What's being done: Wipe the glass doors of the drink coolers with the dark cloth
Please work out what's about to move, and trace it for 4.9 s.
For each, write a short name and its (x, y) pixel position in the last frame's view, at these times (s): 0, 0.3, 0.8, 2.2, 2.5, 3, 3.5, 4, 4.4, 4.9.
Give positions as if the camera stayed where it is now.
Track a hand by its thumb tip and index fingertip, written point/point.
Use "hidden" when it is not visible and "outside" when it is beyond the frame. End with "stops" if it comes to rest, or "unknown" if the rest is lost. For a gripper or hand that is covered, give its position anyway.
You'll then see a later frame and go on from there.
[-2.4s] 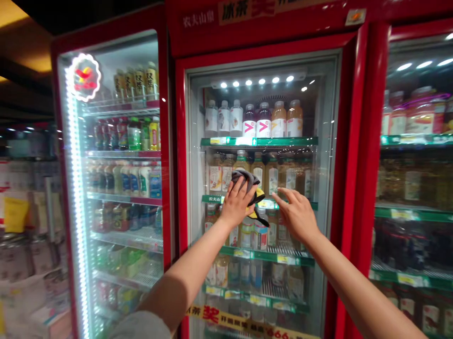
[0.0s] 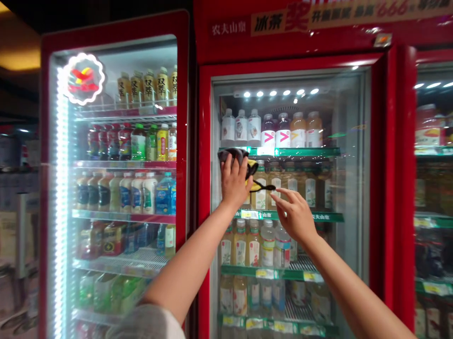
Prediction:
dark grey and yellow cloth: (238, 167) (231, 173) (259, 167) (353, 154) (357, 173) (355, 160) (309, 157) (268, 160) (251, 169) (212, 182)
left hand: (247, 177)/(242, 160) (246, 183)/(241, 165) (272, 180)/(272, 162) (356, 178)/(369, 160) (359, 186)/(374, 167) (355, 177)/(364, 155) (315, 173)/(317, 152) (281, 177)/(280, 157) (257, 185)/(256, 165) (223, 196)/(218, 176)
right hand: (280, 205)/(270, 197) (298, 209)/(286, 200) (328, 208)/(314, 198) (413, 196)/(391, 185) (415, 188)/(393, 177) (411, 175)/(389, 163) (373, 182)/(355, 170) (338, 188)/(320, 177) (312, 195)/(297, 185) (275, 204)/(262, 195)

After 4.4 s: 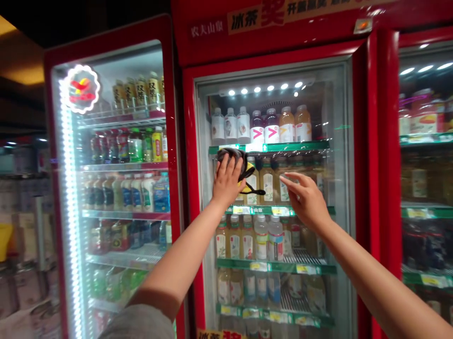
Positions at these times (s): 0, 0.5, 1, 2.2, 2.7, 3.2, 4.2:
dark grey and yellow cloth: (234, 167) (199, 181) (199, 175) (228, 157) (271, 149) (302, 151) (334, 137)
left hand: (242, 182)/(239, 162) (210, 194)/(203, 175) (208, 183)/(204, 166) (242, 169)/(241, 151) (281, 168)/(284, 149) (315, 172)/(320, 152) (338, 154)/(344, 131)
right hand: (290, 190)/(277, 181) (255, 200)/(244, 192) (236, 197)/(226, 189) (299, 194)/(287, 183) (345, 193)/(331, 180) (374, 183)/(356, 172) (400, 165)/(380, 154)

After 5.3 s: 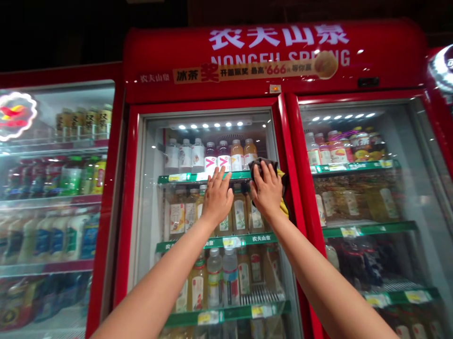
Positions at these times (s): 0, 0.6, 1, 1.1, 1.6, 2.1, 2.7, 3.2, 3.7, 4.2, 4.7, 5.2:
dark grey and yellow cloth: (268, 180) (241, 198) (222, 194) (223, 198) (198, 206) (167, 213) (144, 195) (154, 190) (171, 193) (204, 207) (224, 194) (262, 183)
left hand: (228, 189)/(232, 174) (200, 203)/(202, 185) (188, 208)/(189, 190) (182, 210)/(184, 192) (157, 219)/(159, 198) (130, 228)/(129, 207) (118, 233)/(111, 211) (117, 229)/(108, 207) (136, 223)/(130, 203) (160, 220)/(160, 201) (186, 214)/(187, 197) (220, 208)/(222, 190)
right hand: (255, 185)/(254, 169) (230, 203)/(220, 192) (212, 200)/(203, 186) (216, 204)/(205, 192) (188, 214)/(174, 201) (155, 222)/(140, 212) (130, 207)/(121, 199) (138, 199)/(130, 184) (157, 197)/(151, 180) (194, 206)/(190, 190) (215, 197)/(210, 180) (253, 188)/(250, 171)

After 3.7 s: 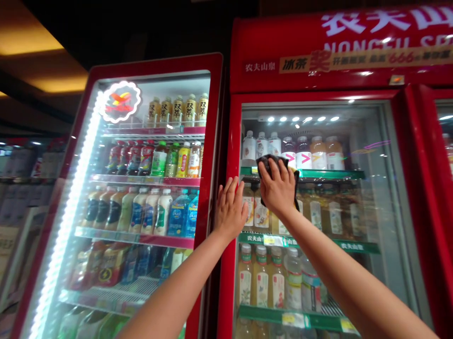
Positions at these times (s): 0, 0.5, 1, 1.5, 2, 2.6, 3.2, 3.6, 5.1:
dark grey and yellow cloth: (277, 177) (313, 195) (332, 184) (377, 177) (386, 163) (371, 165) (350, 172) (316, 183) (254, 161)
left hand: (244, 202)/(244, 181) (263, 203)/(266, 184) (291, 200)/(295, 182) (330, 199)/(337, 180) (344, 194)/(352, 175) (326, 188)/(328, 171) (291, 198)/(293, 181) (274, 207)/(272, 188) (229, 204)/(229, 185)
right hand: (259, 180)/(255, 162) (296, 194)/(294, 176) (318, 186)/(313, 169) (362, 182)/(359, 163) (375, 168)/(376, 149) (358, 168)/(350, 154) (332, 169)/(328, 161) (300, 184)/(292, 171) (239, 165)/(234, 152)

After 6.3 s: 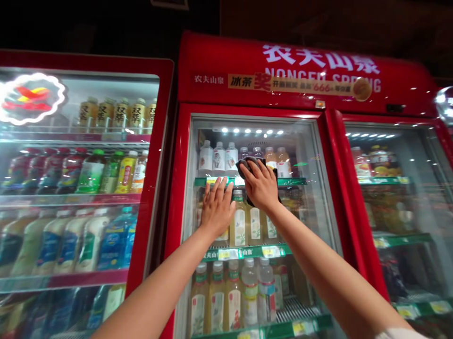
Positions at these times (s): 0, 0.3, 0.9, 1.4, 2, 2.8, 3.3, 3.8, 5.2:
dark grey and yellow cloth: (258, 178) (291, 181) (315, 166) (338, 185) (335, 157) (353, 216) (348, 196) (336, 153) (305, 165)
left hand: (233, 201)/(234, 184) (254, 197)/(256, 180) (290, 193)/(291, 177) (306, 194)/(306, 178) (315, 195)/(314, 179) (329, 224)/(328, 204) (322, 210)/(322, 191) (316, 184)/(313, 167) (277, 182)/(277, 166)
right hand: (249, 180)/(244, 165) (278, 179)/(275, 163) (308, 172)/(304, 157) (337, 190)/(322, 181) (328, 157)/(318, 149) (344, 225)/(332, 209) (338, 200)/(327, 187) (326, 156)/(317, 143) (297, 162)/(290, 151)

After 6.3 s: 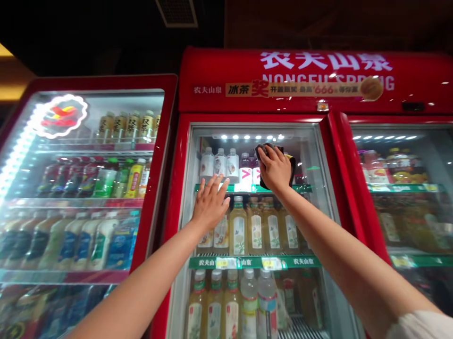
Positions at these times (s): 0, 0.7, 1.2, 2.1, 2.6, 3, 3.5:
dark grey and yellow cloth: (276, 165) (237, 173) (219, 179) (198, 184) (196, 168) (207, 170) (236, 163)
left hand: (228, 197)/(230, 181) (208, 207)/(210, 189) (188, 218)/(192, 200) (168, 211)/(170, 190) (173, 197)/(172, 179) (181, 192)/(180, 174) (207, 187)/(207, 169)
right hand: (260, 162)/(257, 151) (223, 174)/(215, 167) (202, 179)/(195, 171) (178, 189)/(170, 183) (177, 172)/(173, 162) (194, 171)/(190, 158) (224, 165)/(221, 151)

